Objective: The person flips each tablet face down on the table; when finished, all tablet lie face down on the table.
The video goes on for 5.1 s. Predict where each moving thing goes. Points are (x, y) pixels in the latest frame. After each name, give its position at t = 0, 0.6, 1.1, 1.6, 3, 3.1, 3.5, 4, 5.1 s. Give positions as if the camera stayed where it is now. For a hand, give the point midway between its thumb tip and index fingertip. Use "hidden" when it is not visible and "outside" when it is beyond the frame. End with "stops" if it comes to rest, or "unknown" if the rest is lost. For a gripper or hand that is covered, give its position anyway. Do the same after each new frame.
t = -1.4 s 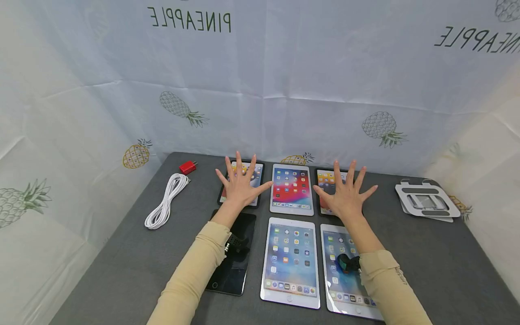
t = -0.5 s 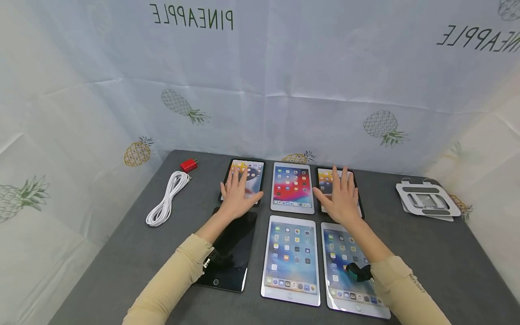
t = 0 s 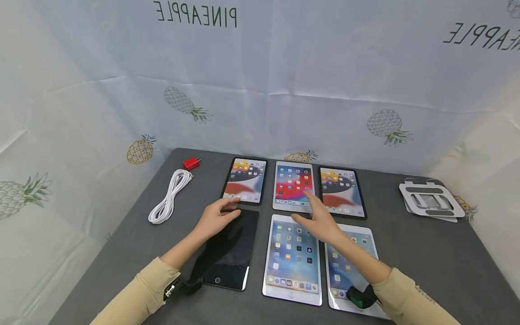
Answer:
large space-gray tablet with black screen: (230, 246) (230, 246) (230, 246) (226, 245) (240, 245) (241, 246) (244, 246) (237, 242) (235, 243)
left hand: (239, 207) (216, 220) (208, 227) (209, 226) (238, 228) (239, 241) (245, 256) (243, 256) (251, 268)
right hand: (299, 204) (265, 227) (253, 239) (252, 240) (237, 198) (240, 198) (245, 198) (247, 191) (248, 205)

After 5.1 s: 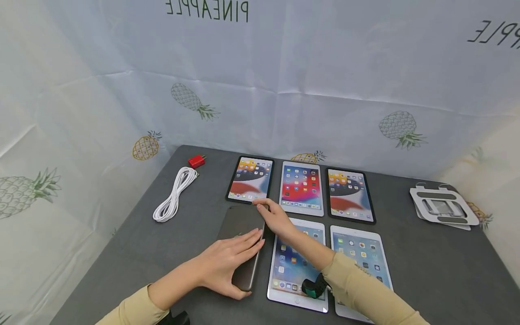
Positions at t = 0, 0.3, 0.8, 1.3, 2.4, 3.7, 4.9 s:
left hand: (256, 271) (255, 274) (254, 276) (255, 275) (255, 275) (279, 280) (290, 289)
right hand: (254, 206) (254, 212) (251, 214) (251, 214) (252, 217) (292, 223) (285, 216)

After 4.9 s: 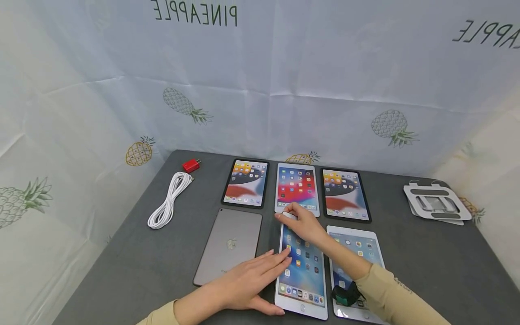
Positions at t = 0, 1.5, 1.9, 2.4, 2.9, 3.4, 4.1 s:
large gold tablet with white bezel: (301, 262) (292, 255) (295, 256) (297, 258) (296, 259) stops
right hand: (281, 218) (296, 203) (301, 203) (310, 204) (314, 210) (313, 216) (311, 225)

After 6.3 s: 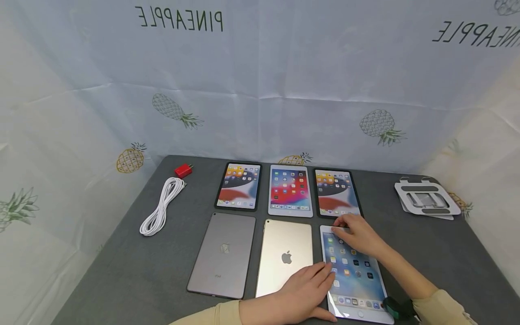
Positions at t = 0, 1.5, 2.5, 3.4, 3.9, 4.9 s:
large gold tablet with white bezel: (353, 272) (350, 270) (340, 267) (349, 268) (356, 269) (356, 269)
left hand: (338, 302) (343, 298) (348, 295) (346, 301) (350, 304) (345, 304)
right hand: (336, 231) (328, 224) (335, 216) (346, 215) (357, 213) (366, 221)

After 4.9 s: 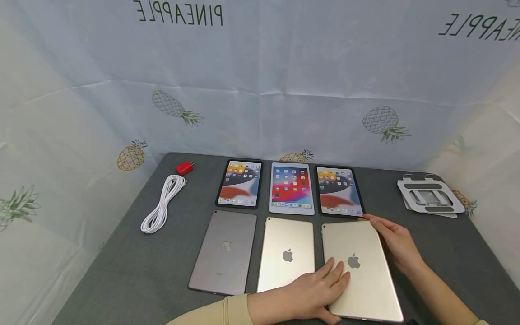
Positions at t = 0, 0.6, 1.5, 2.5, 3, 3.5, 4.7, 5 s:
left hand: (347, 303) (346, 304) (346, 304) (310, 237) (259, 195) (229, 186) (216, 187) (214, 187)
right hand: (369, 219) (367, 229) (365, 233) (325, 201) (291, 189) (268, 191) (258, 192) (260, 191)

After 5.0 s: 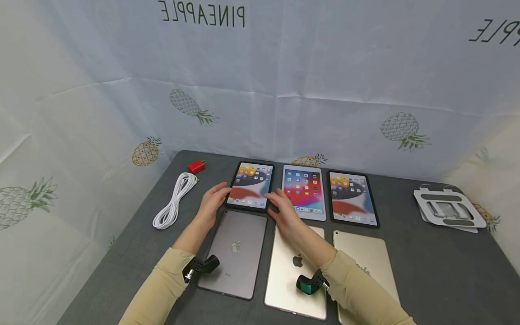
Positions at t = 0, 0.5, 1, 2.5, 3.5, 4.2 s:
small tablet with black bezel: (251, 185) (251, 184) (254, 185) (255, 187) (261, 177) (257, 170)
left hand: (226, 187) (225, 189) (230, 195) (261, 208) (261, 200) (254, 191)
right hand: (272, 193) (275, 194) (272, 200) (276, 198) (268, 183) (262, 186)

